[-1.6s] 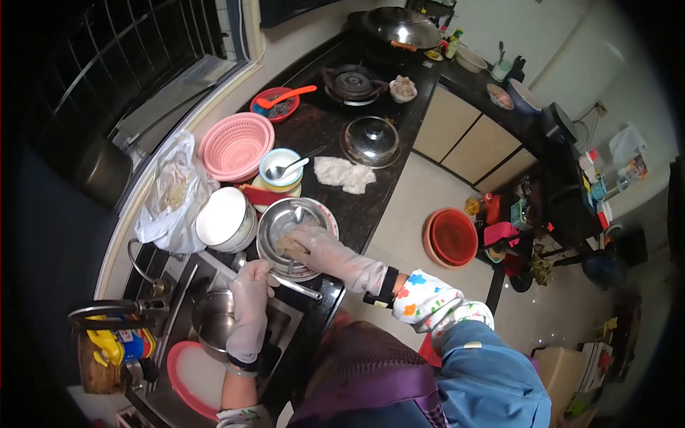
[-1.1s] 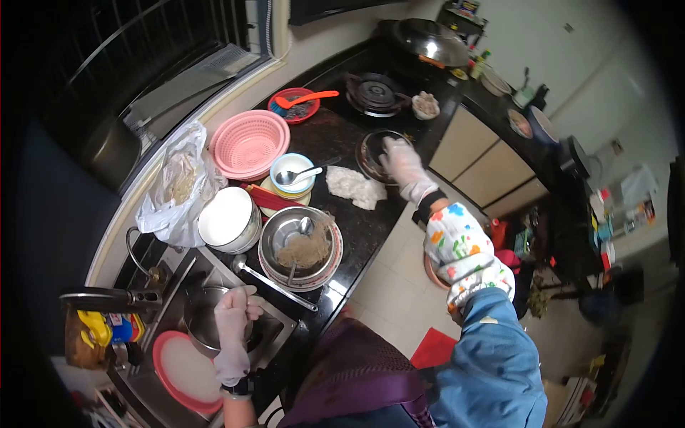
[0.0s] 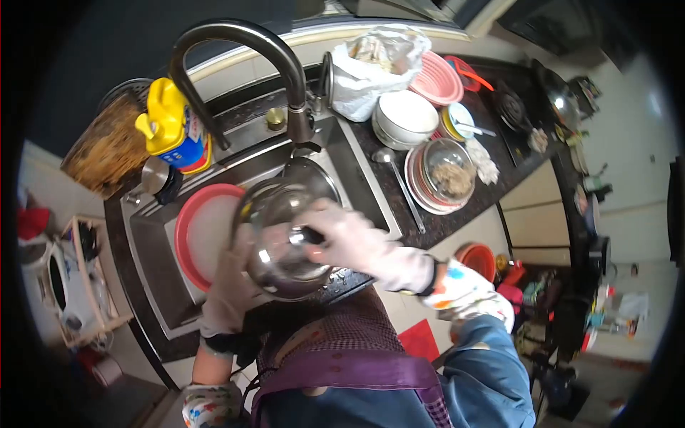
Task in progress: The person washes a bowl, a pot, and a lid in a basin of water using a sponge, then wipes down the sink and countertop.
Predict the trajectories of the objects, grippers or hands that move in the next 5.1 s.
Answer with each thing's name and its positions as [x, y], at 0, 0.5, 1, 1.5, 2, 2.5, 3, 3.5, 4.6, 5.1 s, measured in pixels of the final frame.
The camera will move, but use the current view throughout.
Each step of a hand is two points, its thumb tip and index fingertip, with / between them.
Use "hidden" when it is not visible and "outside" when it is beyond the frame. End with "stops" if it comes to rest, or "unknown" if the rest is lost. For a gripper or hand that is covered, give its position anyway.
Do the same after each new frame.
glass pot lid with steel rim and black knob: [285, 239] [197, 255] [216, 234] [227, 230] [210, 242] [209, 250] [211, 249] [193, 253] [194, 246] [189, 246]
beige loofah sponge: [452, 179] [451, 173] [484, 146] [236, 222] [242, 223] [197, 209] [176, 230] [210, 250] [185, 256] [224, 236]
left hand: [273, 238]/[280, 222] [166, 244]/[185, 244] [237, 249]/[237, 251] [232, 247]/[230, 251] [182, 230]/[198, 240] [177, 233]/[192, 239] [173, 245]/[186, 242] [161, 252]/[177, 248] [170, 261]/[177, 253] [163, 258]/[166, 253]
right hand: [311, 246]/[302, 223] [448, 173]/[454, 164] [489, 148]/[492, 137] [236, 226]/[232, 202] [248, 234]/[247, 230] [192, 216]/[189, 207] [175, 245]/[168, 232] [206, 238]/[204, 238] [185, 260]/[181, 246] [209, 217]/[208, 221]

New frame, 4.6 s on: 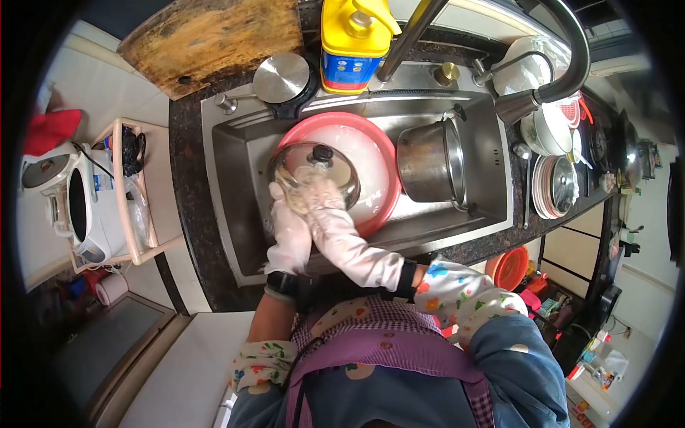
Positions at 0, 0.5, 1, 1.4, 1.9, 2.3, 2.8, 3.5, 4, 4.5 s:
glass pot lid with steel rim and black knob: [314, 180] [307, 179] [317, 190] [318, 183] [331, 181] [324, 187] [330, 199] [312, 173] [322, 168] [345, 172]
beige loofah sponge: [308, 193] [367, 180] [338, 205] [333, 193] [299, 192] [310, 199] [296, 169] [333, 177] [328, 208] [379, 195]
left hand: [288, 197]/[295, 186] [277, 190]/[278, 184] [281, 171]/[301, 179] [287, 181]/[291, 175] [283, 177]/[294, 179] [285, 181]/[283, 176] [294, 185]/[296, 177] [284, 172]/[278, 160] [297, 158]/[291, 148] [313, 174]/[302, 179]
right hand: [311, 198]/[309, 179] [358, 153]/[348, 156] [335, 206]/[329, 205] [331, 202]/[322, 192] [319, 202]/[306, 193] [322, 217]/[313, 208] [297, 174]/[283, 163] [341, 173]/[346, 166] [331, 213]/[320, 203] [382, 205]/[381, 201]

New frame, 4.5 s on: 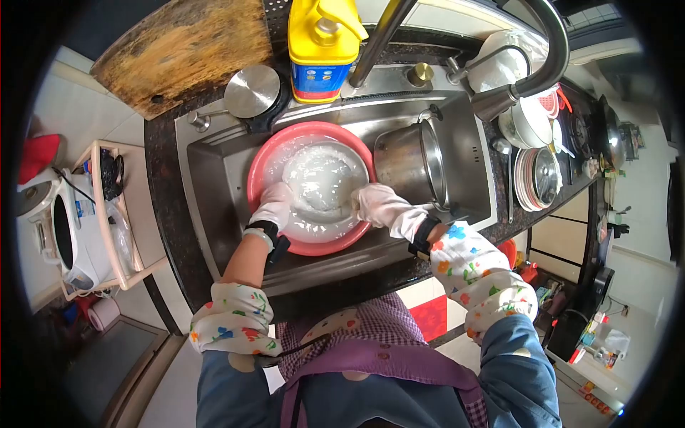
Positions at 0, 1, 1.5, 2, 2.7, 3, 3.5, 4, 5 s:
glass pot lid with steel rim and black knob: [323, 182] [319, 189] [425, 204] [553, 171] [541, 149] [539, 147] [545, 146] stops
beige loofah sponge: [359, 203] [371, 225] [525, 208] [562, 202] [558, 193] [559, 192] [559, 191] [568, 204] [403, 245]
steel pot with black handles: [411, 164] [411, 164] [411, 164] [411, 164] [411, 164] [411, 164] [411, 164] [411, 164] [361, 176]
left hand: [291, 186]/[280, 192] [294, 188]/[290, 186] [449, 197]/[444, 183] [586, 176]/[580, 162] [573, 162]/[568, 149] [569, 163]/[571, 140] [566, 166]/[574, 146] [399, 169]/[390, 162] [322, 258]/[325, 254]
right hand: [363, 213]/[361, 209] [352, 207]/[347, 203] [531, 192]/[521, 192] [568, 187]/[564, 187] [563, 179]/[560, 175] [564, 178]/[561, 174] [565, 177]/[562, 172] [573, 187]/[567, 179] [384, 207]/[376, 199]

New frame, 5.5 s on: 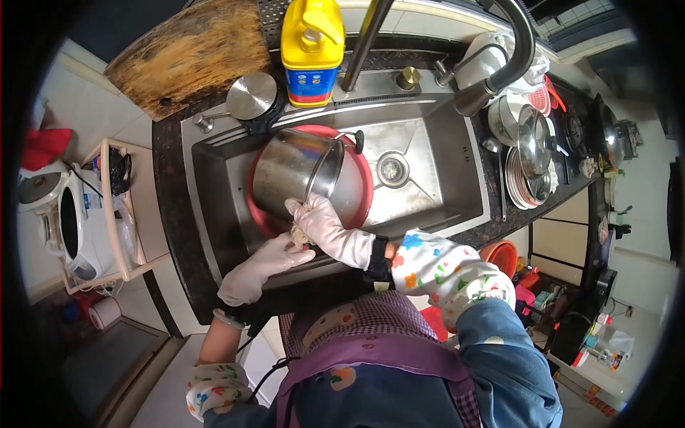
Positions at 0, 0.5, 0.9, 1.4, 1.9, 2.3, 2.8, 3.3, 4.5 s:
beige loofah sponge: [301, 232] [314, 226] [323, 195] [285, 238] [326, 175] [284, 215] [339, 189] [291, 217] [297, 225]
steel pot with black handles: [299, 175] [314, 175] [313, 175] [308, 181] [314, 182] [315, 174] [319, 182] [313, 179] [318, 186]
left hand: [309, 252]/[308, 240] [296, 230]/[290, 226] [296, 227]/[292, 221] [283, 232]/[282, 225] [278, 209]/[282, 218] [254, 187]/[274, 198] [278, 171]/[272, 180] [273, 162]/[261, 169] [276, 202]/[271, 198]
right hand: [288, 204]/[289, 205] [297, 216]/[301, 209] [316, 202]/[313, 200] [282, 235]/[279, 232] [320, 187]/[315, 177] [277, 219]/[275, 205] [332, 193]/[331, 192] [304, 224]/[293, 219] [296, 231]/[296, 228]

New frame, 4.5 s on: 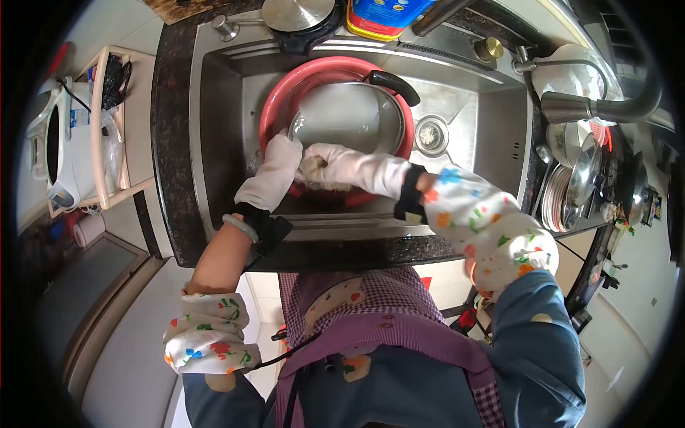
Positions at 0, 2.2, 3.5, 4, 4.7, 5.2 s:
beige loofah sponge: [316, 173] [351, 183] [327, 161] [356, 116] [370, 137] [390, 181]
steel pot with black handles: [346, 131] [358, 142] [352, 137] [354, 144] [362, 144] [362, 143]
left hand: [294, 139]/[289, 131] [307, 138]/[296, 141] [307, 165]/[293, 145] [312, 161]/[291, 139] [316, 155]/[297, 127] [324, 152]/[295, 116]
right hand: [313, 181]/[313, 176] [345, 180]/[349, 176] [334, 156]/[328, 151] [358, 130]/[362, 132] [365, 150]/[359, 146] [397, 184]/[378, 180]

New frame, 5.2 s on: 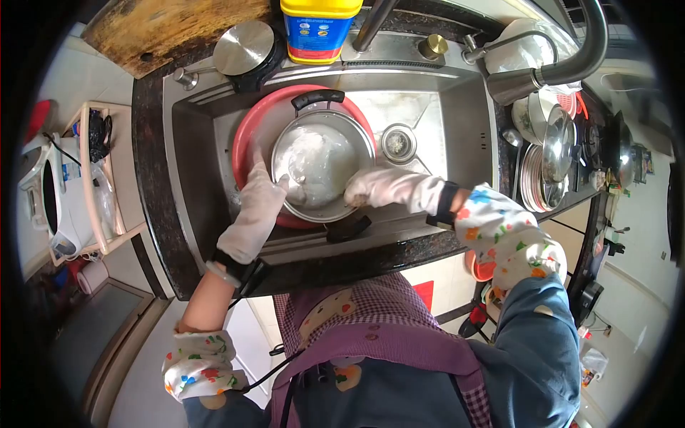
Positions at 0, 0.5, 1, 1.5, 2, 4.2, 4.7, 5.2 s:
beige loofah sponge: [358, 195] [400, 161] [380, 188] [361, 180] [304, 152] [312, 120] [307, 123] [321, 112]
steel pot with black handles: [322, 165] [323, 161] [317, 165] [303, 162] [317, 165] [326, 153] [327, 153] [322, 156]
left hand: [288, 179]/[257, 150] [367, 248]/[348, 208] [347, 237]/[348, 200] [323, 217]/[325, 198] [294, 203]/[301, 185] [293, 114]/[299, 124] [285, 115]/[286, 110] [314, 192]/[314, 188]
right hand: [365, 197]/[346, 196] [400, 161]/[388, 154] [362, 175]/[369, 164] [338, 162]/[345, 166] [307, 166]/[297, 148] [318, 132]/[314, 120] [306, 160]/[306, 130] [342, 119]/[334, 104]

